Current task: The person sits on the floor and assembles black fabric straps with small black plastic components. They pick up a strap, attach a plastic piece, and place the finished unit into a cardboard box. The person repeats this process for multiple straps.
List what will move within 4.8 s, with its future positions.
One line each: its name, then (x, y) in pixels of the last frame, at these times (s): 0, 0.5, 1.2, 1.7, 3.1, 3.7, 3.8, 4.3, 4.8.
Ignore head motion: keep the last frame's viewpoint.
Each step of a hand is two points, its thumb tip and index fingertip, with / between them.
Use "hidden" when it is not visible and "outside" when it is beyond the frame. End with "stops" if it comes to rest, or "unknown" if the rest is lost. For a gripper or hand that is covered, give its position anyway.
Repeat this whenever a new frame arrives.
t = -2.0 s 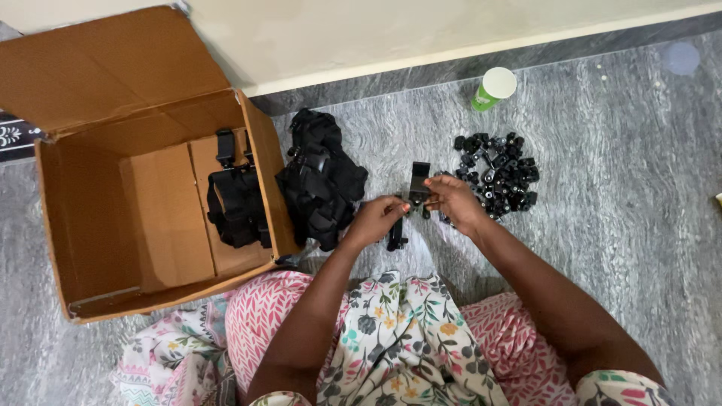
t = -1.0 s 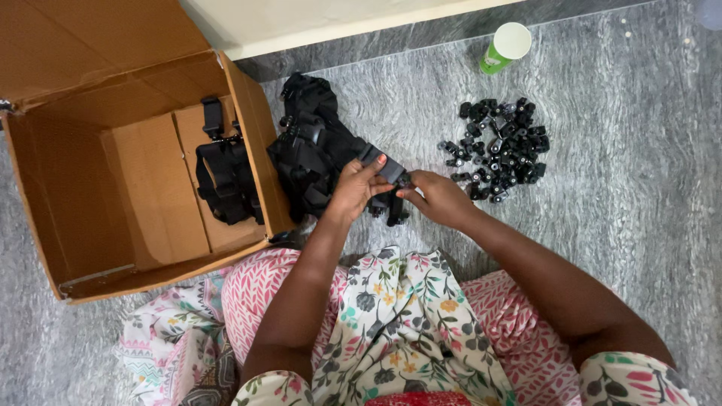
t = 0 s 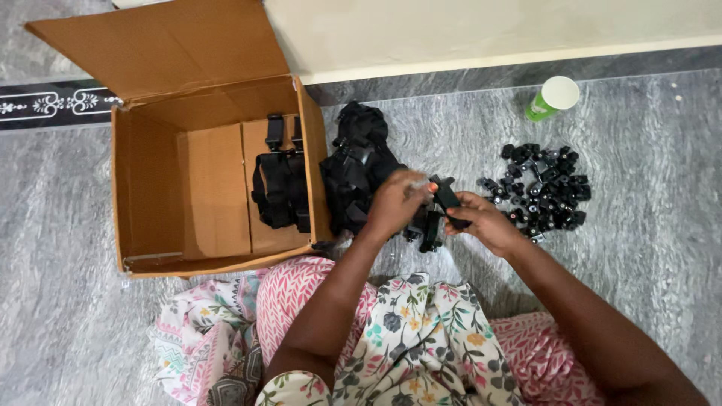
black phone clamp: (447, 200) (458, 197) (472, 195) (471, 194) (491, 210) (472, 229) (478, 227) (510, 217) (490, 228)
black fabric head strap: (352, 175) (357, 175) (360, 184) (377, 226) (399, 254) stops
black fabric head strap: hidden hidden hidden (353, 164) (399, 224) (391, 212) (391, 209) (404, 199) (396, 203)
left hand: (428, 189)/(422, 178) (349, 173)/(330, 148) (321, 153)/(328, 151) (389, 189)/(384, 192) (375, 200)/(384, 195) (345, 150)/(377, 163) (344, 150)/(374, 157) (354, 153)/(367, 156) (346, 152)/(364, 151)
right hand: (452, 208)/(445, 203) (459, 201)/(458, 197) (463, 200)/(468, 193) (461, 200)/(467, 192) (473, 225)/(479, 211) (464, 259)/(462, 242) (472, 254)/(469, 236) (500, 241)/(498, 227) (469, 257)/(473, 240)

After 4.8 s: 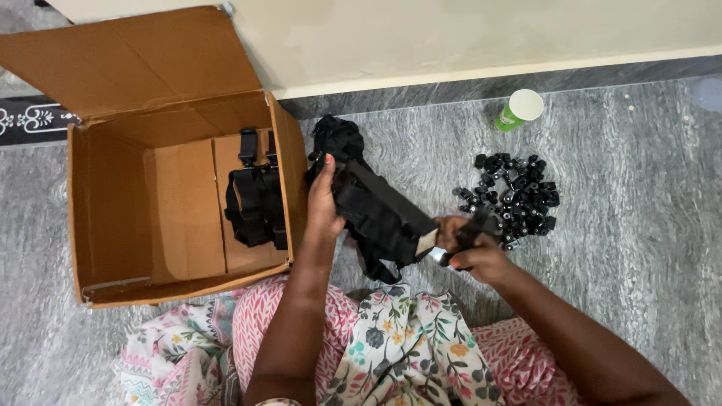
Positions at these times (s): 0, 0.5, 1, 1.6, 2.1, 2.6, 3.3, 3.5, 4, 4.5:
black phone clamp: (472, 232) (437, 246) (438, 241) (452, 227) (490, 235) (478, 230) (568, 180) (567, 176) (560, 176) (527, 182)
black fabric head strap: (379, 211) (339, 208) (343, 220) stops
black fabric head strap: hidden (345, 173) (345, 173) (352, 181) (411, 231) (425, 258) (478, 203) (478, 202) (477, 201) (462, 208)
left hand: (327, 161)/(345, 160) (339, 176)/(340, 182) (322, 187)/(313, 166) (339, 166)/(328, 160) (405, 226)/(403, 207) (424, 232)/(428, 219) (377, 195)/(434, 197) (374, 196)/(427, 190) (368, 200)/(426, 186) (360, 197)/(423, 179)
right hand: (452, 262)/(455, 245) (422, 273)/(405, 251) (420, 270)/(420, 254) (427, 251)/(433, 241) (456, 260)/(464, 243) (460, 266)/(436, 243) (546, 190)/(533, 164) (547, 185)/(535, 161) (537, 183)/(528, 159) (508, 192)/(494, 168)

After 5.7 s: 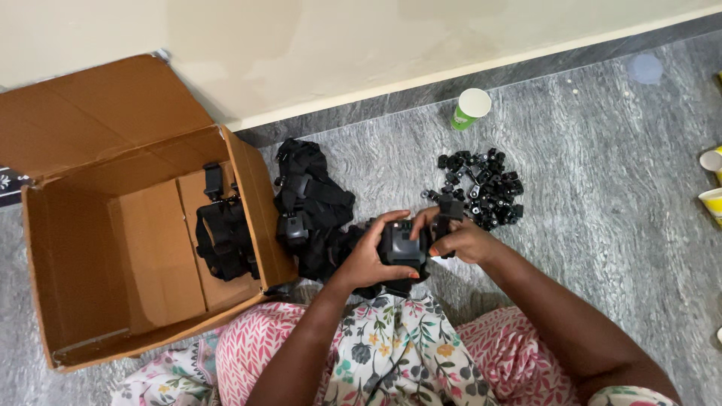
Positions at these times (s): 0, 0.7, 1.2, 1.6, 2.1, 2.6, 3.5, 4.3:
black phone clamp: (448, 219) (461, 191) (449, 202) (444, 202) (432, 206) (431, 202) (415, 198) (413, 198)
black fabric head strap: (403, 248) (407, 247) (417, 257) (420, 260) (417, 262) (417, 256) (409, 249) (406, 249)
left hand: (416, 277)/(408, 212) (415, 274)/(403, 225) (424, 283)/(414, 239) (429, 283)/(417, 245) (424, 276)/(419, 239) (427, 274)/(424, 234) (423, 267)/(413, 222) (416, 262)/(411, 224)
right hand: (438, 255)/(419, 236) (449, 184)/(446, 193) (443, 197)/(434, 197) (436, 196)/(430, 200) (424, 204)/(423, 211) (424, 205)/(416, 202) (422, 208)/(415, 204) (418, 207)/(412, 208)

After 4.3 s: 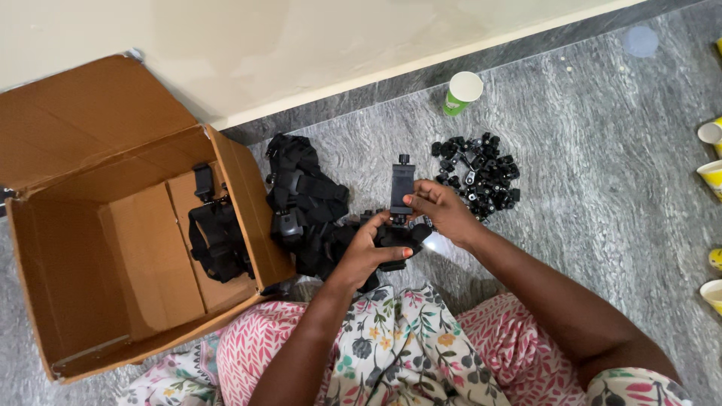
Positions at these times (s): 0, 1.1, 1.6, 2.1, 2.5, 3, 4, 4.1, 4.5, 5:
right hand: (407, 198)/(401, 198) (405, 199)/(400, 190) (418, 184)/(404, 188) (403, 207)/(396, 198) (401, 214)/(395, 203) (400, 205)/(400, 205) (401, 204)/(402, 207) (400, 205)/(402, 208) (400, 203)/(397, 204) (465, 166)/(466, 154)

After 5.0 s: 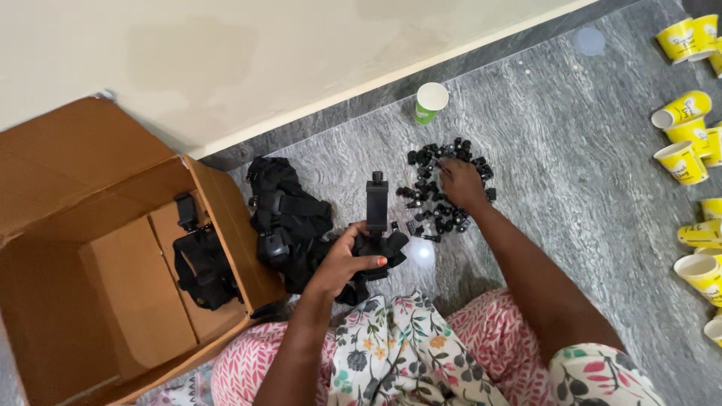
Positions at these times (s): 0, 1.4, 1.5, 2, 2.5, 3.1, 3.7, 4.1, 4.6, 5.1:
black phone clamp: (377, 205) (372, 203) (372, 204) (372, 202) (367, 199) (348, 193) (347, 193) (350, 197) (368, 200) (355, 196)
black fabric head strap: (378, 253) (374, 250) (375, 250) (375, 250) (375, 251) (366, 247) (362, 246) (364, 247) (371, 248) (363, 247)
black thumb screw: hidden hidden hidden hidden (431, 160) (382, 212) (378, 214) (379, 217) (391, 223) (376, 220)
left hand: (381, 262)/(376, 230) (378, 259)/(374, 229) (379, 258)/(376, 228) (379, 257)/(375, 227) (377, 256)/(373, 223) (362, 252)/(360, 219) (362, 254)/(355, 218) (367, 256)/(358, 219) (377, 264)/(370, 225) (370, 254)/(362, 221)
right hand: (440, 172)/(441, 161) (440, 180)/(441, 174) (437, 182)/(435, 177) (430, 185)/(433, 179) (424, 167)/(431, 155) (395, 215)/(389, 200) (391, 220)/(386, 207) (388, 221)/(385, 211) (386, 204)/(388, 226) (386, 224)/(382, 217)

